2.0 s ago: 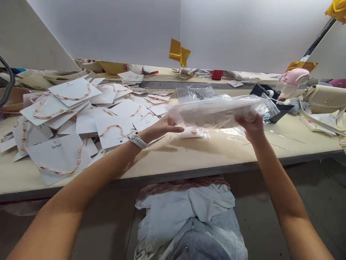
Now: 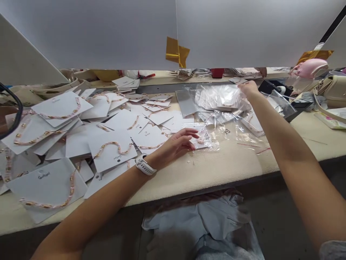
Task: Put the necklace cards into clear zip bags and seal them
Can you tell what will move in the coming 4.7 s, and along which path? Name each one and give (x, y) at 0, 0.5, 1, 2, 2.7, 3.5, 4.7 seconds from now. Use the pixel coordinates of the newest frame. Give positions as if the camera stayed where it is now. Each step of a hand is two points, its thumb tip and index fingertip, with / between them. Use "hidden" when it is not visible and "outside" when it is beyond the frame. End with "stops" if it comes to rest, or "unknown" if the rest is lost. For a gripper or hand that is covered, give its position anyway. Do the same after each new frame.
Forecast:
large clear bag of necklace cards: (219, 98) (219, 107) stops
necklace card in a clear bag: (201, 139) (194, 133) (207, 138) (186, 127) (186, 144) (185, 126) (201, 129)
left hand: (193, 138)/(198, 133) (226, 139)/(218, 125) (204, 142)/(206, 140) (175, 132)/(179, 127) (187, 159)/(193, 134) (174, 120)/(173, 112) (189, 125)/(189, 124)
right hand: (238, 84)/(239, 82) (210, 107)/(205, 102) (263, 113)/(266, 108) (207, 107)/(204, 108) (194, 130)/(191, 128) unknown

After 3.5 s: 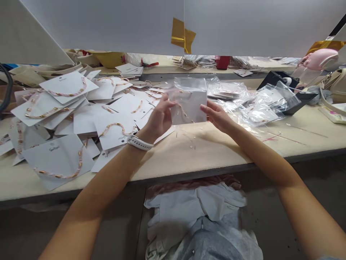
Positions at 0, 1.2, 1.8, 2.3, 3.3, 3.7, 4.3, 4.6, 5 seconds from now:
necklace card in a clear bag: (188, 106) (203, 111) (211, 107) (219, 98) (266, 113) stops
clear zip bag: hidden hidden hidden hidden hidden (212, 103) (225, 91) (226, 88) (211, 93)
stack of empty clear bags: hidden hidden hidden hidden (208, 105) (214, 106) (219, 124) stops
left hand: (177, 102)/(177, 95) (192, 107)/(191, 108) (193, 117)/(188, 107) (192, 119)/(191, 118) (189, 124)/(191, 126) (188, 123)/(189, 125) (188, 124)/(190, 126) (190, 123)/(192, 119) (193, 110)/(195, 111)

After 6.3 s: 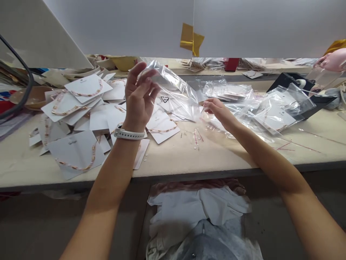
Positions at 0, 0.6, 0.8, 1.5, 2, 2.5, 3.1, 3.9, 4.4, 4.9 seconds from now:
clear zip bag: (172, 92) (165, 89) (163, 90) (193, 116) (188, 116) (191, 117) (157, 65) (165, 81) (178, 89) (198, 113)
white card with beaded necklace: (163, 128) (163, 128) (163, 128) (163, 128) (163, 128) (163, 128) (163, 128) (159, 131) (208, 66) (206, 88)
left hand: (152, 82)/(145, 65) (156, 81)/(143, 70) (153, 81)/(138, 73) (200, 130)/(207, 115) (192, 112)/(194, 110) (200, 128)/(195, 111) (150, 86)/(148, 80) (152, 89)/(153, 80) (166, 101)/(174, 91) (188, 123)/(195, 117)
right hand: (203, 103)/(198, 105) (210, 95)/(199, 105) (207, 106)/(204, 104) (208, 103)/(207, 99) (214, 103)/(211, 97) (205, 108)/(199, 94) (176, 139)/(172, 136) (160, 119)/(163, 116) (228, 39)/(217, 27) (211, 84)/(208, 80)

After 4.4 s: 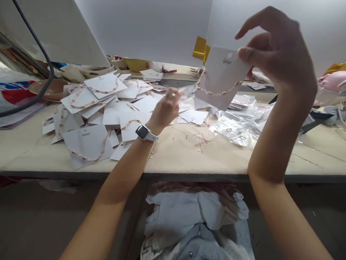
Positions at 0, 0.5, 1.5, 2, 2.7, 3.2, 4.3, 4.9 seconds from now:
clear zip bag: (188, 94) (204, 118) (200, 106) (192, 116) (188, 114) (182, 113) (182, 115) (200, 82)
white card with beaded necklace: (222, 78) (217, 96) (201, 68) (206, 77) (193, 81) (173, 67) (183, 103) (198, 116)
left hand: (176, 104)/(184, 95) (194, 126)/(200, 121) (193, 111)/(185, 109) (191, 112)/(190, 100) (189, 106)/(182, 95) (177, 93)/(170, 88) (160, 90)/(158, 98) (187, 101)/(183, 86)
right hand: (241, 57)/(232, 47) (221, 93)/(218, 89) (221, 70)/(221, 63) (225, 68)/(224, 64) (207, 67)/(197, 61) (197, 93)/(195, 92) (201, 86)/(198, 86) (213, 44)/(215, 48)

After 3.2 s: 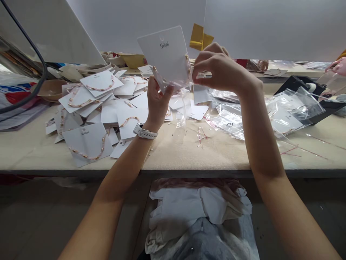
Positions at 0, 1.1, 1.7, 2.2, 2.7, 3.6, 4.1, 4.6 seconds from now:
clear zip bag: (180, 108) (178, 110) (196, 73) (190, 67) (206, 129) (201, 132) stops
white card with beaded necklace: (165, 58) (179, 98) (196, 111) (186, 101) (193, 112) (191, 120) stops
left hand: (173, 87)/(166, 83) (153, 84)/(153, 93) (184, 96)/(180, 80) (176, 84)/(171, 90) (204, 139)/(196, 134) (213, 158)/(222, 148) stops
right hand: (194, 87)/(192, 85) (197, 78)/(194, 78) (208, 28)/(210, 33) (226, 1)/(219, 10) (241, 105)/(235, 117) (223, 167)/(217, 167) (229, 164)/(221, 169) (224, 164)/(221, 166)

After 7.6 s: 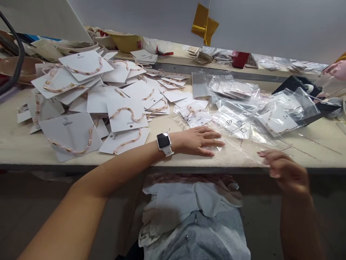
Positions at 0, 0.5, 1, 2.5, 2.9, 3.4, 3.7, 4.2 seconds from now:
clear zip bag: (201, 129) (205, 130) (203, 137) (195, 134) (194, 134) stops
white card with beaded necklace: (194, 115) (195, 114) (197, 122) (195, 134) (195, 133) stops
left hand: (213, 156)/(224, 145) (208, 164)/(224, 152) (201, 166)/(205, 164) (181, 129)/(183, 138) (180, 123)/(181, 139) (179, 124)/(179, 136) (180, 126)/(179, 138) (172, 126)/(168, 124)

